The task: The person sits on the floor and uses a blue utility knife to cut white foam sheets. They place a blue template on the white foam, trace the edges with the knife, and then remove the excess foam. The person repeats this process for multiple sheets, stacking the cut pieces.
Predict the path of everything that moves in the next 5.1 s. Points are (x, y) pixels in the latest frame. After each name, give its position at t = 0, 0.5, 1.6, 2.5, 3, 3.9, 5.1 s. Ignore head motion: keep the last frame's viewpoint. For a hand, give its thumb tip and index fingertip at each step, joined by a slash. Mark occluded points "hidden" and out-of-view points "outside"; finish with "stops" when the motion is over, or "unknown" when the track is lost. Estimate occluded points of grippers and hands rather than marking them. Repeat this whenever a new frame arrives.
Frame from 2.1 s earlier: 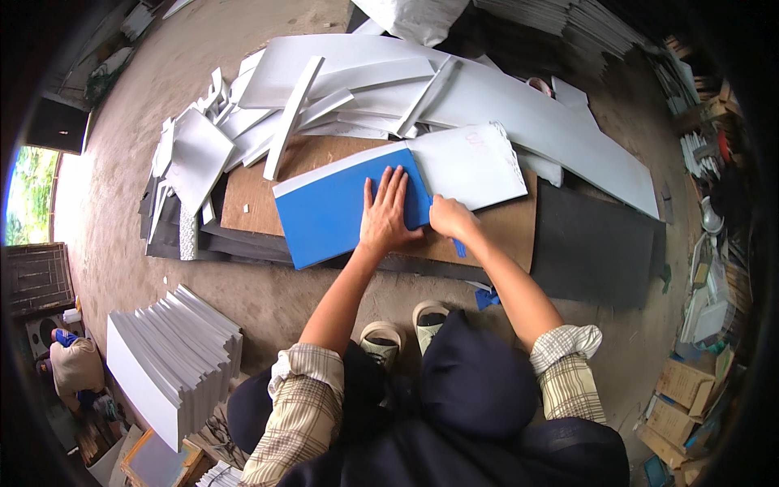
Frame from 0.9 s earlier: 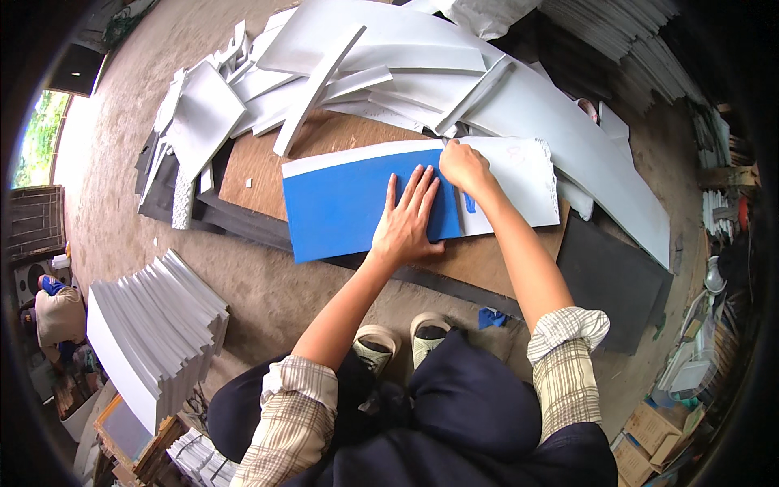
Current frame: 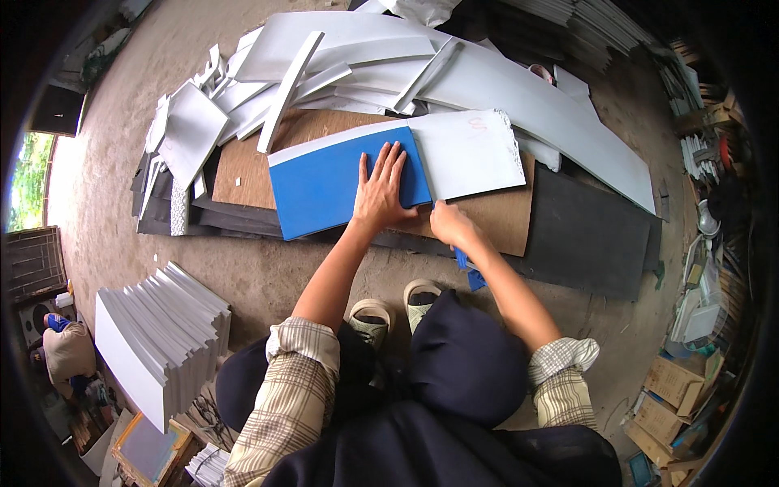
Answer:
blue rectangular template: (347, 183) (351, 174) (269, 149) (251, 205) stops
blue utility knife: (458, 250) (461, 187) (471, 137) (490, 195) (474, 188) (446, 195) (495, 127)
white rectangular foam sheet: (347, 135) (351, 133) (371, 176) (362, 197) (363, 202) (358, 203) (362, 189)
white foam offcut with ragged edge: (469, 153) (470, 147) (469, 140) (494, 138) (494, 137) (491, 140) (489, 122)
left hand: (416, 209)/(405, 152) (437, 205)/(435, 171) (398, 138)/(386, 113) (438, 178)/(443, 161) (439, 183)/(442, 168) (457, 176)/(451, 162) (389, 208)/(405, 156)
right hand: (437, 213)/(442, 215) (453, 163)/(455, 170) (472, 142)/(466, 139) (496, 217)/(504, 210) (477, 205)/(488, 205) (454, 212)/(458, 203) (458, 135)/(498, 130)

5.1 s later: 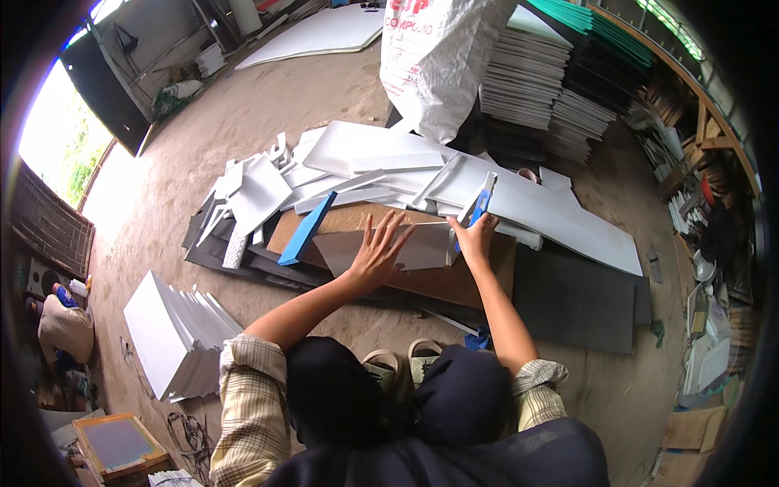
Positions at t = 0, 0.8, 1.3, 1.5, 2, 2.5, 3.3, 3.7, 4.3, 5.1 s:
blue rectangular template: (307, 229) (307, 229) (307, 229) (319, 236) (348, 223) (349, 234) (362, 231) (368, 231) (371, 237) (372, 223)
blue utility knife: (476, 213) (511, 172) (427, 240) (403, 252) (467, 244) (470, 252) (469, 249) (468, 251) (462, 255) (473, 226)
white rectangular foam sheet: (383, 247) (400, 253) (400, 248) (400, 248) (400, 248) (391, 225) (395, 225) (397, 225) (396, 225) (399, 235)
white foam offcut with ragged edge: (475, 213) (504, 168) (491, 199) stops
left hand: (400, 268)/(412, 227) (420, 261)/(409, 235) (303, 252)/(297, 242) (288, 252)/(279, 243) (343, 258)/(341, 245) (338, 269)/(336, 257) (338, 266)/(336, 253) (337, 265)/(336, 252) (340, 268)/(336, 257) (342, 259)/(339, 245)
right hand: (450, 219)/(479, 216) (502, 192)/(513, 182) (414, 249)/(419, 245) (389, 262)/(396, 256) (451, 249)/(462, 242) (450, 263)/(461, 254) (450, 266)/(462, 256) (449, 266)/(462, 256) (449, 272)/(461, 265) (453, 249)/(466, 231)

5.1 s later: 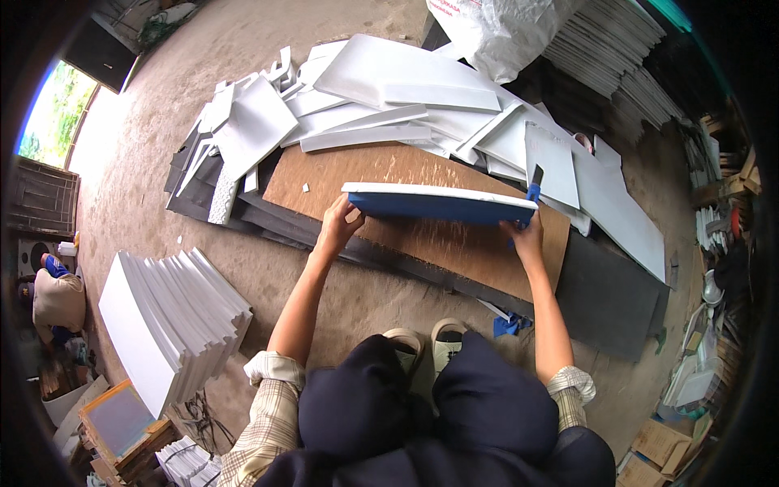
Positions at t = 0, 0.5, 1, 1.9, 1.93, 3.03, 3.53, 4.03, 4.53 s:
blue rectangular template: (439, 209) (423, 178) (401, 219) (397, 219) (397, 220) (399, 216) (399, 203) (398, 191) (399, 193)
blue utility knife: (532, 198) (502, 249) (489, 228) (441, 189) (441, 190) (467, 277) (466, 243) (461, 257) (473, 229)
white rectangular foam sheet: (439, 191) (461, 136) (441, 210) (442, 215) (441, 214) (436, 196) (437, 190) (438, 184) (439, 184)
left hand: (363, 215)/(360, 197) (380, 178)/(369, 174) (370, 188)/(363, 194) (417, 246)/(400, 178) (417, 245)/(400, 177) (423, 293)/(424, 235) unknown
right hand: (502, 221)/(521, 201) (481, 245)/(488, 237) (489, 221)/(484, 235) (420, 159)/(427, 159) (419, 158)/(427, 160) (445, 246)/(451, 250) (448, 220)/(452, 230) (457, 260)/(461, 255) (459, 214)/(471, 208)

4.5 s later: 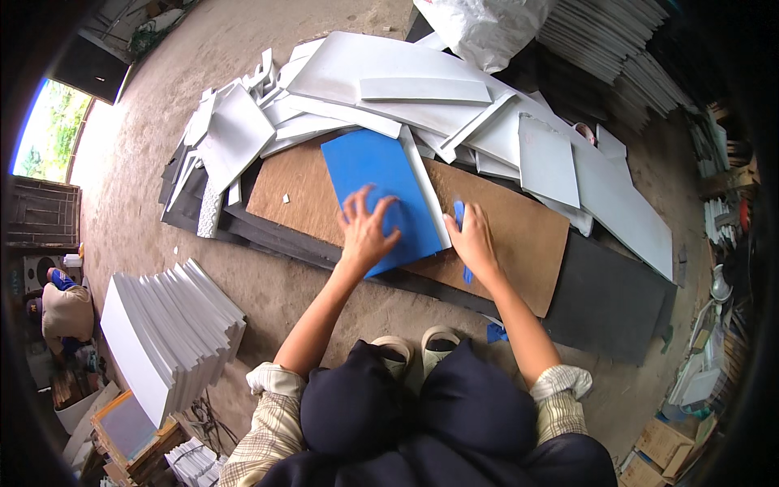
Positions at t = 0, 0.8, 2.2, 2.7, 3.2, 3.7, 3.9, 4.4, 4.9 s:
blue rectangular template: (382, 198) (353, 229) (357, 239) (352, 209) (353, 199) (355, 201) (354, 199) (345, 200) (274, 225)
blue utility knife: (463, 234) (424, 191) (445, 282) (446, 249) (453, 281) (466, 277) (478, 231) (499, 244) (499, 244)
white rectangular foam sheet: (426, 186) (398, 209) (403, 213) (395, 180) (398, 183) (402, 190) (401, 190) (401, 189) (410, 192)
left hand: (397, 238)/(390, 195) (371, 251)/(339, 204) (380, 248)/(372, 195) (400, 277)/(394, 227) (402, 265)/(394, 213) (402, 263)/(392, 211) (401, 263)/(391, 212) (400, 258)/(395, 225) (334, 190)/(321, 170)
right hand: (448, 218)/(461, 210) (404, 199)/(417, 193) (412, 257)/(420, 262) (413, 230)/(417, 240) (422, 244)/(429, 255) (450, 264)/(457, 261) (465, 229)/(475, 217) (403, 215)/(411, 206) (476, 220)/(481, 211)

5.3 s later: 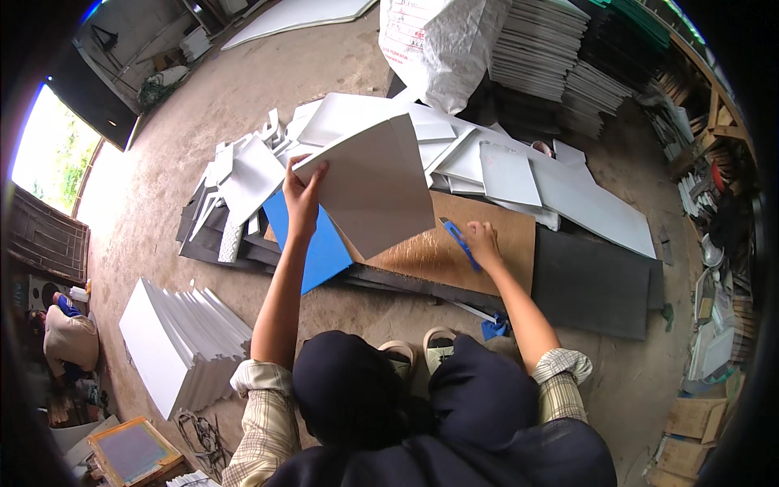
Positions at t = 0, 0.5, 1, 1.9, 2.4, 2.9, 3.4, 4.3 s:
blue utility knife: (461, 243) (473, 214) (472, 163) (446, 188) (441, 195) (445, 194) (442, 191) (438, 198)
white rectangular foam sheet: (374, 185) (386, 204) (402, 209) (392, 210) (387, 215) (393, 213) stops
left hand: (327, 164)/(317, 159) (365, 188)/(368, 158) (425, 163)/(420, 153) (416, 174)/(417, 159) (418, 173)/(414, 166) (416, 174)/(416, 164) (418, 175)/(416, 161) (433, 172)/(419, 160)
right hand: (460, 235)/(468, 221) (467, 215)/(466, 208) (481, 186)/(485, 190) (445, 207)/(457, 212) (440, 214)/(453, 220) (445, 212)/(454, 220) (445, 212)/(450, 214) (441, 220)/(447, 222)

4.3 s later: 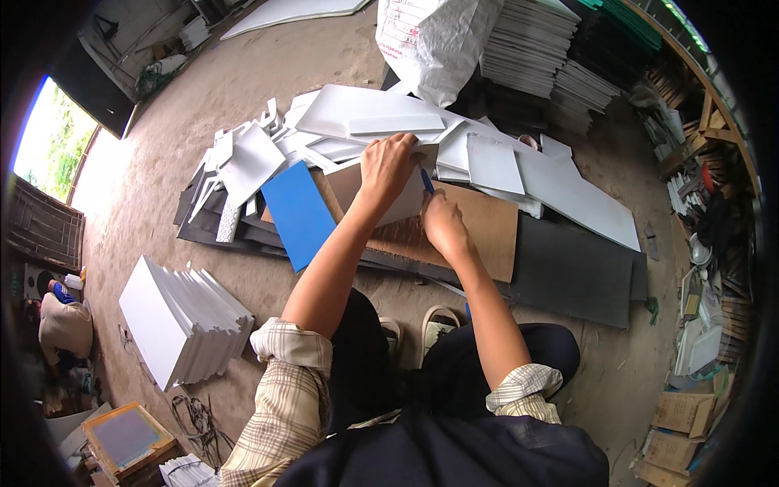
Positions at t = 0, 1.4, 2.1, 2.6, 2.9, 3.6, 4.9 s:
blue utility knife: (427, 183) (424, 191) (425, 224) (443, 212) (434, 207) hidden (438, 208)
white rectangular foam sheet: (383, 190) (383, 190) (374, 189) (359, 157) (330, 173) (145, 322) (152, 316)
narrow white foam strip: hidden hidden (431, 178) (337, 139) (337, 139) (337, 139) (337, 165)
left hand: (422, 157)/(410, 147) (423, 164)/(411, 155) (423, 161)/(410, 152) (303, 141)/(302, 146) (277, 186)/(275, 188) (152, 370)/(146, 368) (367, 164)/(365, 163)
right hand: (429, 201)/(435, 204) (425, 200)/(431, 210) (423, 233)/(426, 238) (446, 217)/(453, 217) (403, 178)/(407, 177) (165, 301)/(153, 263) (437, 223)/(441, 200)

